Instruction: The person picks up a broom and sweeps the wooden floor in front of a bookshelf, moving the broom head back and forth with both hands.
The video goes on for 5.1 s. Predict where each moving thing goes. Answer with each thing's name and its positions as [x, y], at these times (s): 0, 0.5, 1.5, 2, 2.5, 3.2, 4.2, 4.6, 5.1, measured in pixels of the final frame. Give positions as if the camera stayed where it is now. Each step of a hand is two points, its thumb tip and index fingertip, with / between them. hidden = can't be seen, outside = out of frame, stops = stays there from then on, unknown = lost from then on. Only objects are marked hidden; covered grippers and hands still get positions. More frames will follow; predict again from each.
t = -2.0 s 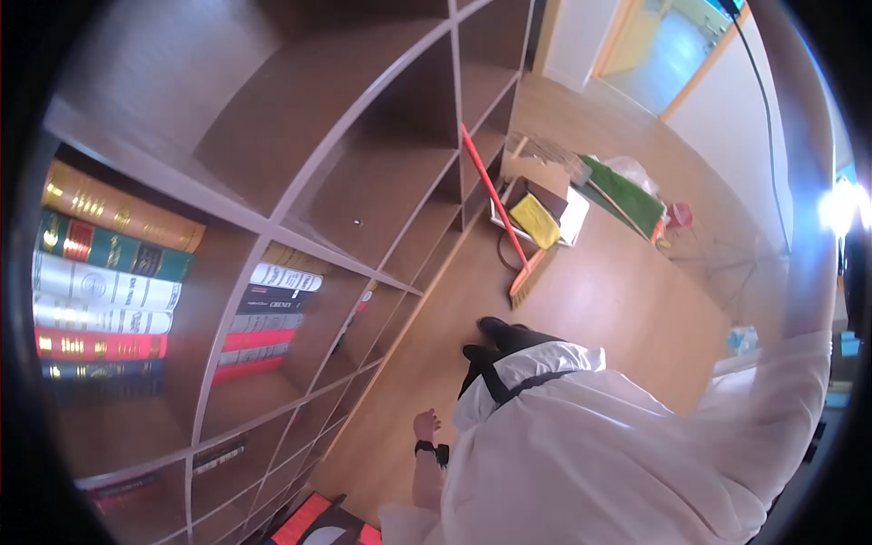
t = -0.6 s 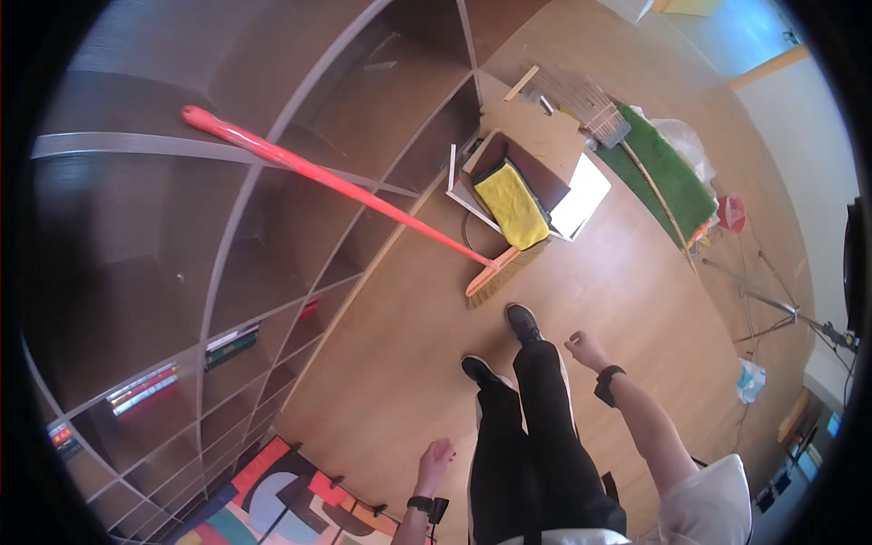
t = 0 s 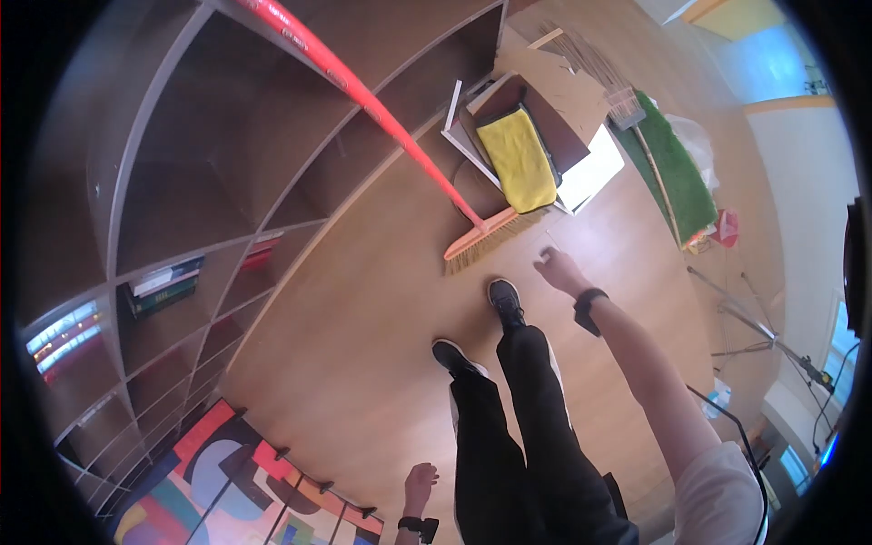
red-handled broom: [411, 147] [406, 145] [411, 532] outside outside outside outside [223, 539] [196, 501]
left hand: [432, 470]/[431, 467] [431, 486]/[433, 484] [366, 500]/[371, 496] [343, 518]/[349, 508] [360, 534]/[376, 535] outside [290, 535]/[292, 536] [240, 512]/[241, 515] [212, 473]/[214, 477]
right hand: [536, 264]/[544, 256] [398, 156]/[429, 118] outside/[406, 535] outside unknown

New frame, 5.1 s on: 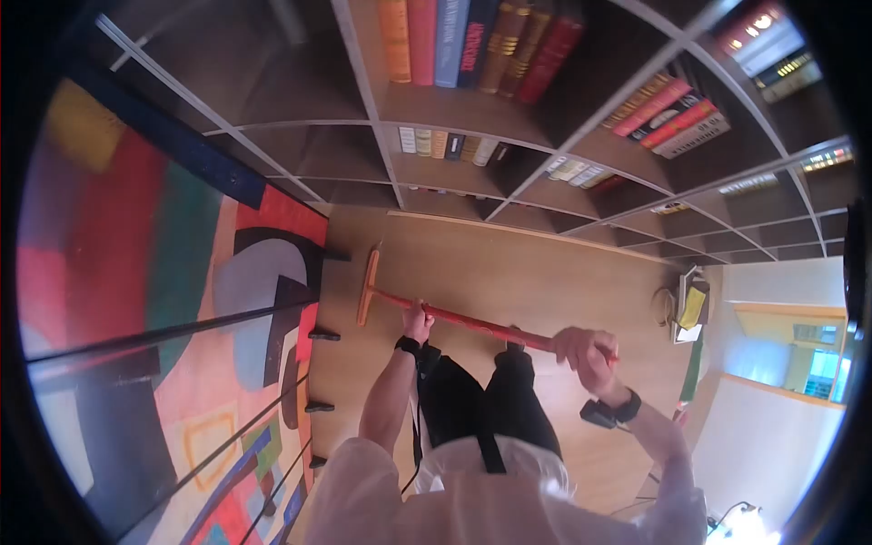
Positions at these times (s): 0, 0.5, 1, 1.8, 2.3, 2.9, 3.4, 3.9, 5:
red-handled broom: [454, 317] [404, 237] [418, 237] [519, 287] [486, 283] [522, 279] [580, 284] [573, 282] [557, 288]
left hand: [420, 297]/[425, 305] [395, 236]/[399, 242] [410, 235]/[410, 240] [492, 280]/[492, 286] [458, 276]/[458, 282] [489, 275]/[490, 280] [543, 278]/[543, 282] [527, 274]/[528, 278] [526, 281]/[528, 288]
right hand: [588, 348]/[579, 364] [521, 218]/[517, 237] [540, 221]/[541, 238] [637, 309]/[629, 324] [592, 307]/[590, 324] [625, 296]/[622, 311] [679, 302]/[672, 312] [650, 293]/[642, 303] [655, 300]/[645, 319]

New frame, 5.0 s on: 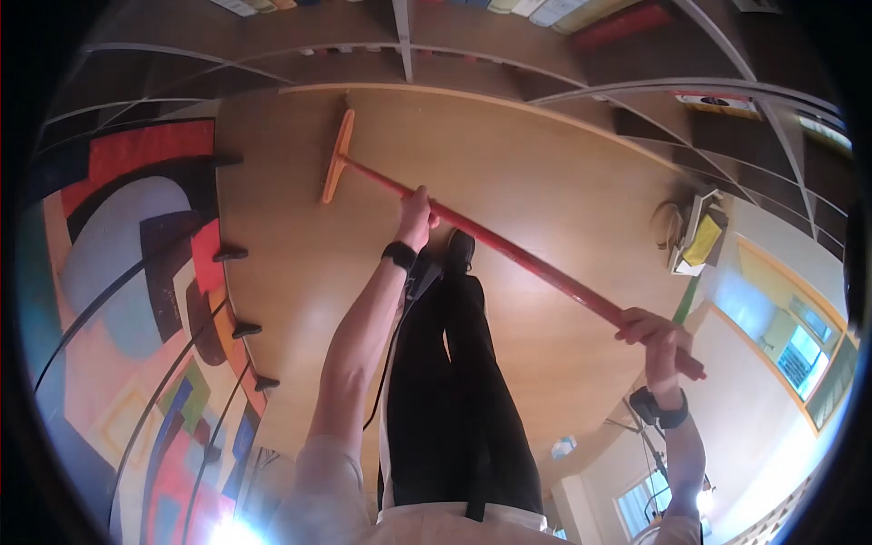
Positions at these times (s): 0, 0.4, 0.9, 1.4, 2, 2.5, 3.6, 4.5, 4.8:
red-handled broom: [459, 222] [527, 211] [495, 237] [513, 228] [629, 224] [575, 226] [637, 237] [615, 239] [662, 255]
left hand: [426, 187]/[428, 202] [504, 183]/[506, 195] [472, 200]/[473, 214] [468, 190]/[470, 202] [588, 196]/[593, 206] [514, 192]/[518, 203] [595, 207]/[599, 217] [566, 207]/[568, 216] [623, 224]/[625, 232]
right hand: [679, 331]/[640, 350] [735, 339]/[700, 349] [722, 403]/[679, 397] [682, 326]/[658, 344] [768, 316]/[746, 319] [719, 304]/[702, 320] [770, 328]/[749, 334] [731, 329]/[717, 341] [756, 341]/[741, 352]

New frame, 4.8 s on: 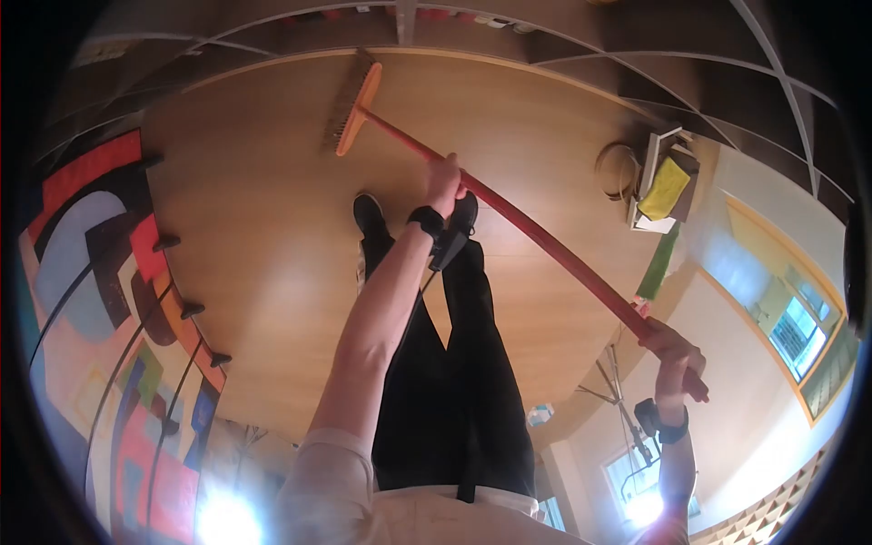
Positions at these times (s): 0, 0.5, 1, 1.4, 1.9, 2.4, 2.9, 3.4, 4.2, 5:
red-handled broom: [484, 192] [513, 217] [517, 204] [590, 214] [565, 218] [514, 210] [587, 200] [654, 226] [660, 226] [666, 234]
left hand: [457, 157]/[459, 169] [468, 170]/[471, 186] [472, 161]/[473, 172] [557, 176]/[561, 192] [527, 177]/[533, 194] [473, 169]/[477, 179] [543, 165]/[546, 177] [617, 188]/[618, 198] [616, 187]/[619, 196] [640, 201]/[641, 214]
right hand: [687, 358]/[662, 369] [706, 376]/[675, 376] [680, 337]/[657, 346] [727, 357]/[703, 355] [735, 370]/[711, 371] [692, 352]/[672, 359] [725, 325]/[706, 336] [750, 333]/[735, 339] [745, 329]/[730, 331] [759, 351]/[746, 351]

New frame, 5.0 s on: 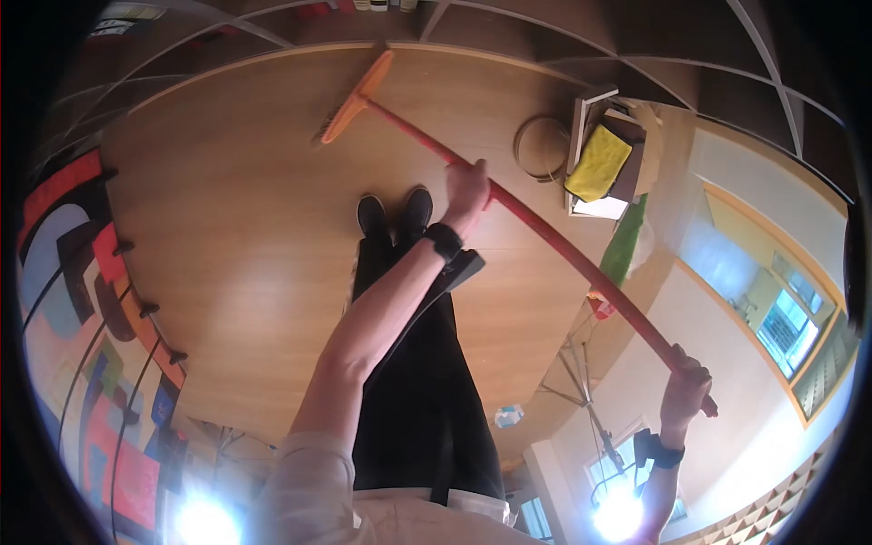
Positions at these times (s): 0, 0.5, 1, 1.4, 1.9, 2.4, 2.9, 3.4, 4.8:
red-handled broom: [507, 199] [365, 183] [404, 176] [543, 195] [591, 226] [617, 274] [597, 266] [520, 337] [502, 345]
left hand: [481, 162]/[478, 178] [359, 146]/[359, 159] [378, 141]/[378, 150] [495, 155]/[496, 166] [554, 185]/[553, 195] [577, 222]/[573, 234] [583, 217]/[573, 208] [514, 273]/[507, 271] [493, 288]/[489, 288]
right hand: [702, 382]/[681, 380] [552, 369]/[545, 372] [603, 330]/[583, 343] [693, 333]/[672, 342] [699, 352]/[683, 357] [691, 433]/[681, 421] [618, 420]/[618, 418] [555, 495]/[553, 497] [537, 504]/[531, 505]

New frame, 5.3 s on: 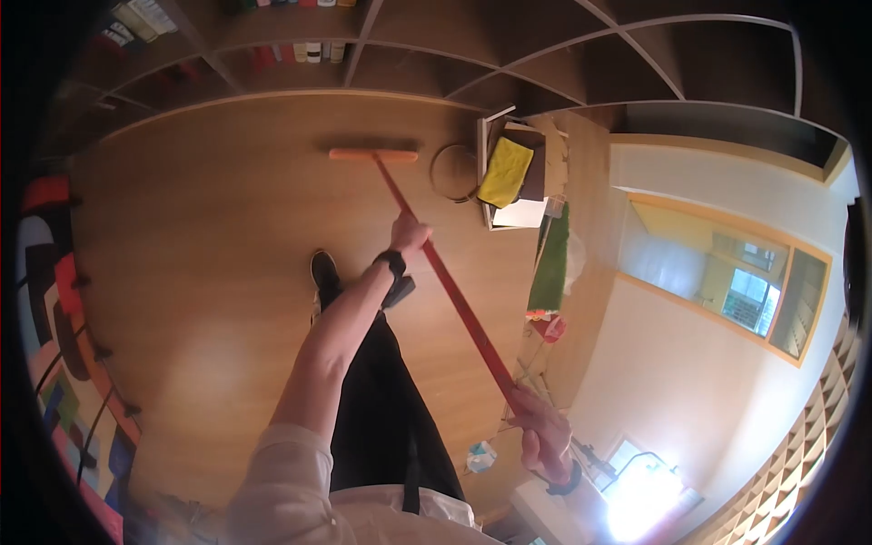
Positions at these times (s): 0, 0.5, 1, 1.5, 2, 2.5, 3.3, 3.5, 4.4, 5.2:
red-handled broom: [436, 262] [409, 214] [411, 278] [413, 348] [380, 391] [313, 437] [211, 510] [173, 502] hidden [38, 311]
left hand: [427, 229]/[425, 226] [405, 183]/[398, 177] [398, 243]/[389, 234] [399, 308]/[391, 298] [380, 348]/[371, 340] [316, 360]/[311, 354] [189, 436]/[190, 437] [163, 427]/[163, 426] [79, 386]/[82, 390] [53, 289]/[55, 290]
right hand: [526, 423]/[515, 422] [465, 361]/[460, 360] [486, 415]/[482, 416] [486, 478]/[483, 479] [438, 522]/[434, 522] outside outside outside unknown

